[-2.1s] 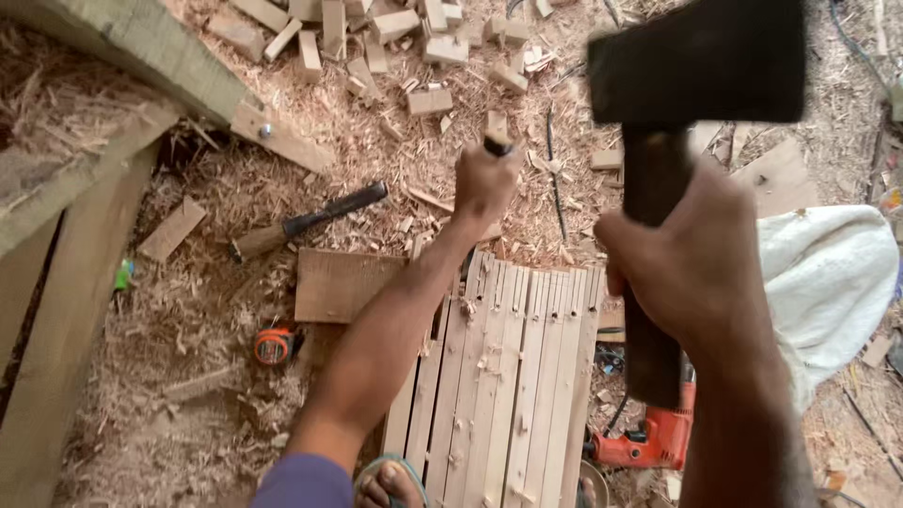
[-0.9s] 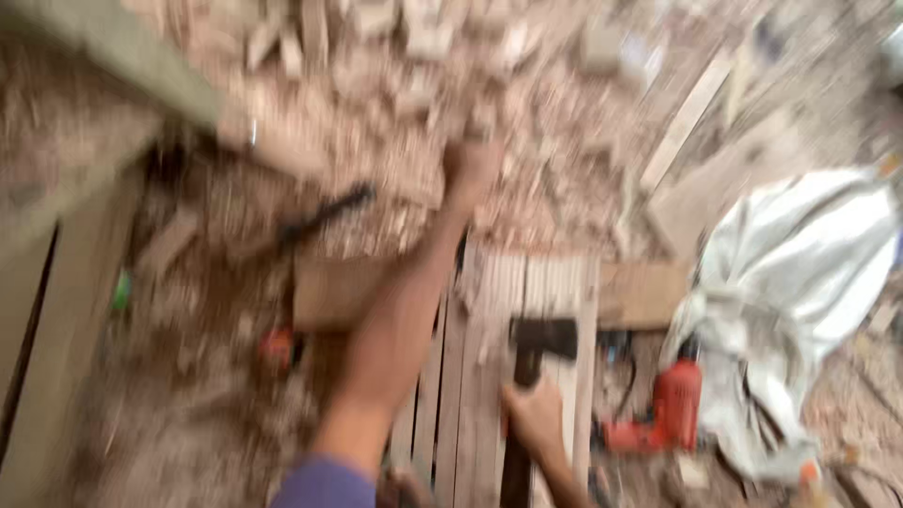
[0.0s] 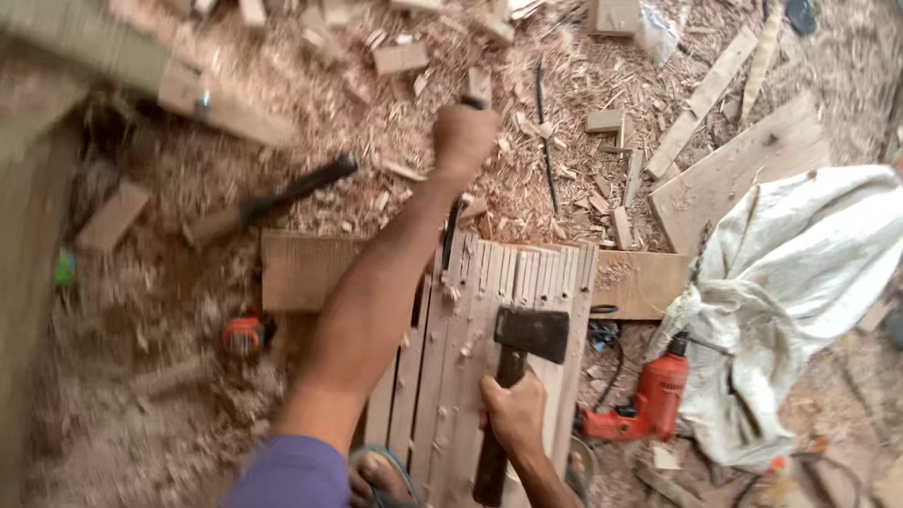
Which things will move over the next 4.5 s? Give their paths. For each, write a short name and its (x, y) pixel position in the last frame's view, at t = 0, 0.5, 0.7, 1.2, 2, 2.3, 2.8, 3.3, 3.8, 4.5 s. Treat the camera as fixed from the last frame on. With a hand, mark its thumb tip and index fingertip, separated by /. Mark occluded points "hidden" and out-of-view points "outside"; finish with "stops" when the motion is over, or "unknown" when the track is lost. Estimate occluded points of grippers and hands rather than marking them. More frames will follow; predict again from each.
hatchet with dark wooden handle: (509, 377) (506, 362) (505, 366) (503, 374) (508, 359) (510, 359) (509, 359) (525, 358) (514, 305) (691, 323)
chisel with wooden handle: (463, 162) (461, 158) (451, 247) (431, 145) (413, 240) (420, 243) (429, 245) (417, 197) (452, 276) (476, 253)
left hand: (490, 113)/(486, 134) (496, 108)/(491, 127) (482, 205)/(477, 237) (453, 89)/(449, 104) (450, 198)/(452, 224) (459, 204)/(459, 234) (473, 209)/(467, 234) (444, 142)/(454, 166) (514, 247)/(511, 257) (537, 240)/(505, 257)
right hand: (487, 376)/(488, 399) (485, 365)/(486, 380) (482, 367)/(485, 385) (480, 375)/(482, 392) (487, 361)/(489, 371) (488, 361)/(490, 370) (488, 362)/(489, 373) (498, 362)/(504, 361) (515, 334)/(541, 307) (625, 369)/(649, 324)

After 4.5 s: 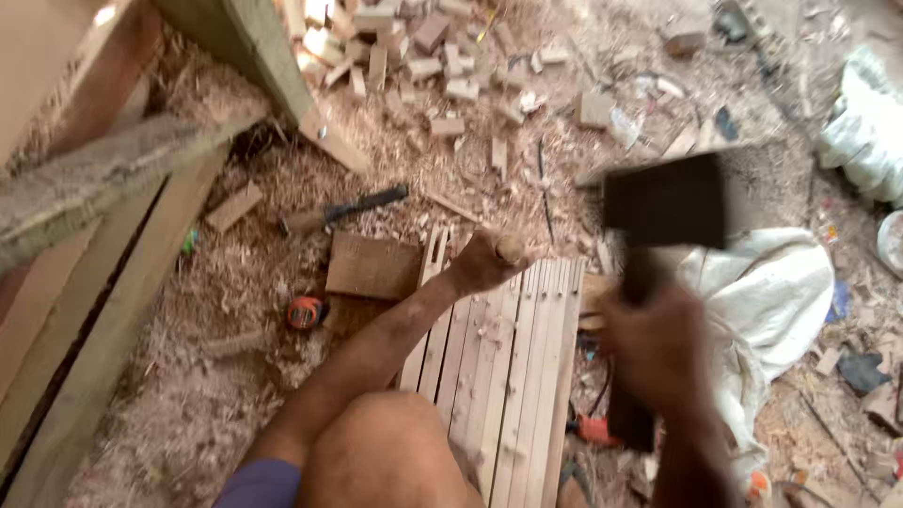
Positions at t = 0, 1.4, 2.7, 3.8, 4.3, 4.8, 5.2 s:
hatchet with dark wooden handle: (643, 275) (520, 362) (522, 359) (542, 231) (549, 210) (571, 186) (629, 185)
chisel with wooden handle: (494, 258) (481, 226) (457, 224) (492, 224) (494, 221) (493, 214) (489, 185)
left hand: (540, 248)/(515, 263) (509, 220)/(502, 234) (490, 204)/(482, 226) (530, 206)/(518, 226) (526, 204)/(524, 219) (524, 197)/(518, 212) (524, 154)/(519, 169)
right hand: (603, 310)/(618, 283) (500, 359)/(498, 383) (501, 359)/(502, 367) (538, 251)/(563, 233) (553, 227)/(559, 223) (549, 217)/(563, 219) (584, 211)/(601, 208)

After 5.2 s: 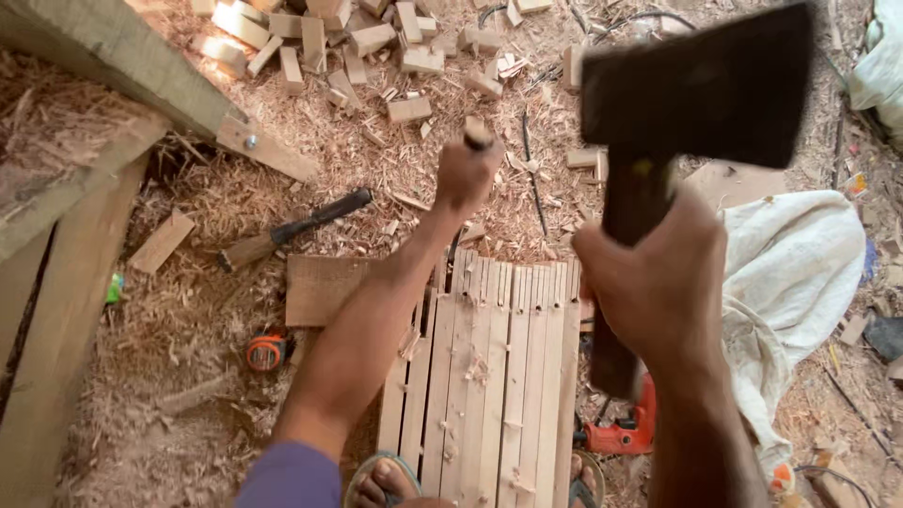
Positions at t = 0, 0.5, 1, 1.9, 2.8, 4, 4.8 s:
hatchet with dark wooden handle: (639, 190) (610, 149) (561, 213) (614, 155) (523, 364) stops
chisel with wooden handle: (467, 176) (462, 172) (463, 177) (476, 182) (453, 192) (433, 211) (440, 218)
left hand: (505, 135)/(501, 154) (498, 132)/(492, 147) (497, 128)/(491, 154) (500, 152)/(499, 171) (475, 138)/(478, 150) (460, 178)/(460, 203) (473, 188)/(470, 209)
right hand: (581, 228)/(603, 221) (562, 194)/(579, 180) (540, 257)/(555, 247) (550, 145)/(560, 156) (502, 369)/(503, 384) (498, 364)/(501, 377) (500, 370)/(502, 374)

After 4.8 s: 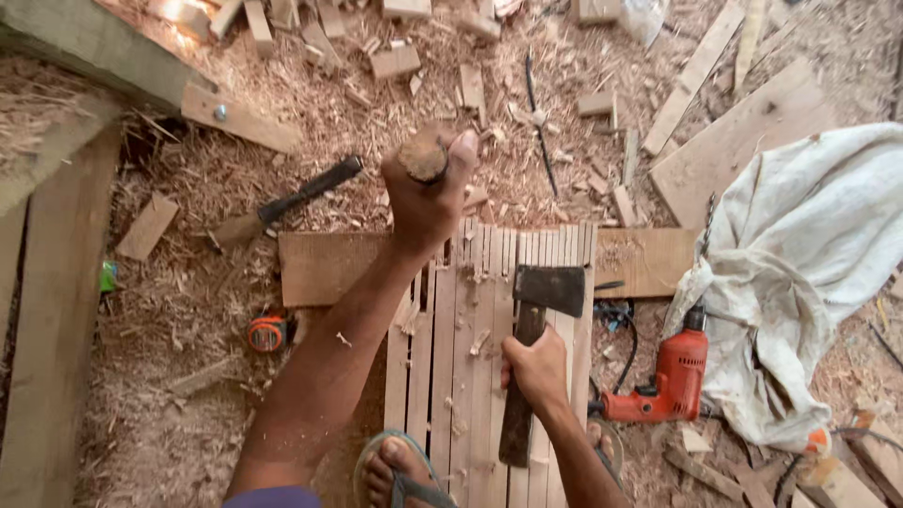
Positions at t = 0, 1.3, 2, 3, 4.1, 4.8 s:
hatchet with dark wooden handle: (529, 336) (691, 111) outside (618, 4) (562, 61) (543, 343)
chisel with wooden handle: (429, 183) (470, 138) (474, 130) (463, 132) (460, 149) (453, 159)
left hand: (463, 147)/(463, 171) (504, 106)/(503, 115) (507, 84)/(503, 107) (490, 80)/(490, 105) (488, 93)/(486, 126) (466, 103)/(458, 111)
right hand: (509, 342)/(512, 346) (636, 173)/(656, 137) outside (553, 21)/(572, 15) (522, 102)/(539, 101) (520, 353)/(525, 365)

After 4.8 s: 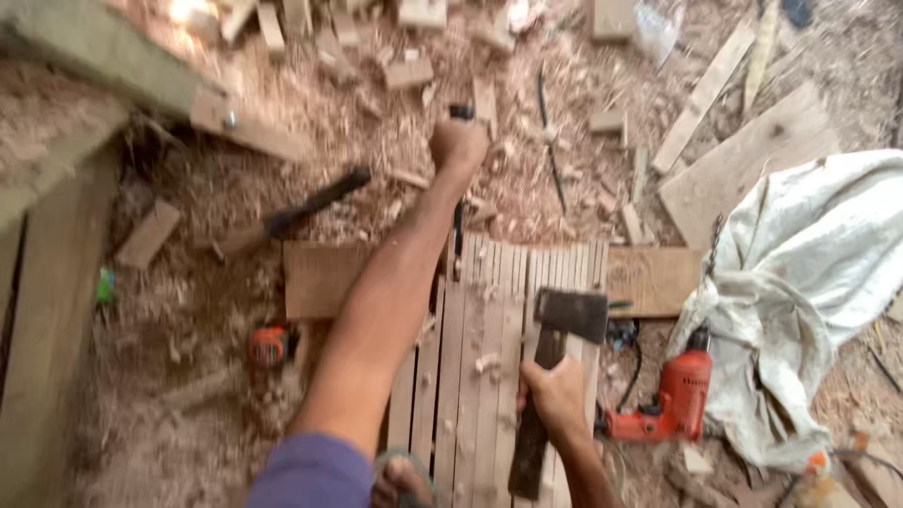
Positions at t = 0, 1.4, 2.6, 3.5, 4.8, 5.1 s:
hatchet with dark wooden handle: (547, 361) (543, 368) (559, 330) (581, 68) (702, 211) (805, 135)
chisel with wooden handle: (460, 172) (450, 125) (502, 141) (425, 134) (483, 184) (480, 173)
left hand: (475, 117)/(467, 125) (477, 87)/(476, 101) (530, 100)/(528, 113) (440, 79)/(443, 82) (515, 157)/(511, 166) (516, 143)/(511, 153)
right hand: (524, 371)/(529, 384) (520, 371)/(520, 378) (534, 336)/(534, 349) (527, 12)/(537, 34) (631, 243)/(660, 228) (702, 156)/(724, 159)

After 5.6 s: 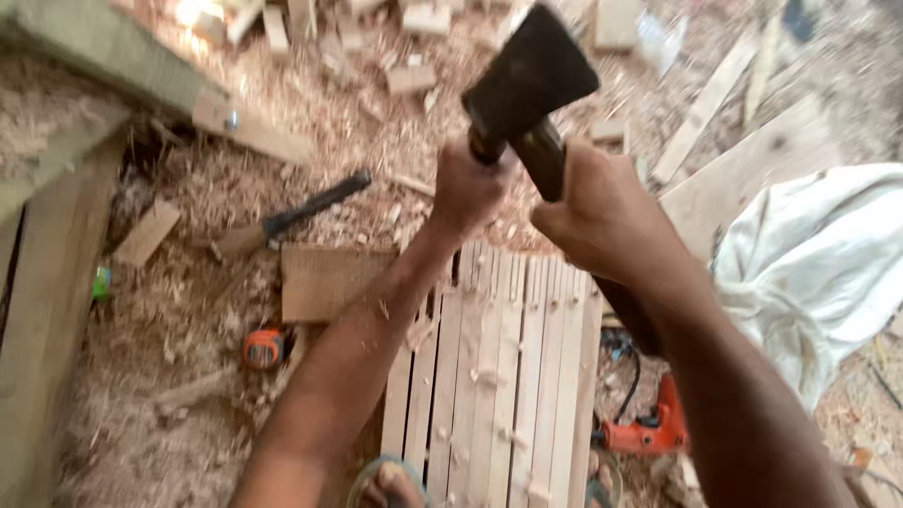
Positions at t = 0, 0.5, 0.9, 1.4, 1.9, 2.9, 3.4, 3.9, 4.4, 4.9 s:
hatchet with dark wooden handle: (543, 155) (549, 122) (650, 56) (623, 45) (624, 65) (616, 112) (587, 146) (557, 167) (511, 151) (521, 366)
chisel with wooden handle: (476, 181) (479, 165) (468, 155) (467, 159) (469, 164) (465, 167) (464, 169) (469, 178) (467, 191) (454, 185)
left hand: (512, 146)/(508, 157) (514, 136)/(510, 154) (500, 103)/(495, 124) (499, 102)/(500, 116) (500, 105)/(498, 126) (489, 106)/(491, 111) (491, 127)/(490, 132) (489, 140)/(492, 154) (496, 164)/(501, 177) (476, 161)/(482, 160)
right hand: (544, 211)/(555, 175) (551, 180)/(560, 160) outside (557, 28)/outside (557, 24)/(576, 13) (585, 153)/(605, 135) (572, 192)/(588, 178) (538, 214)/(552, 204) (516, 208)/(527, 187) (497, 379)/(500, 392)

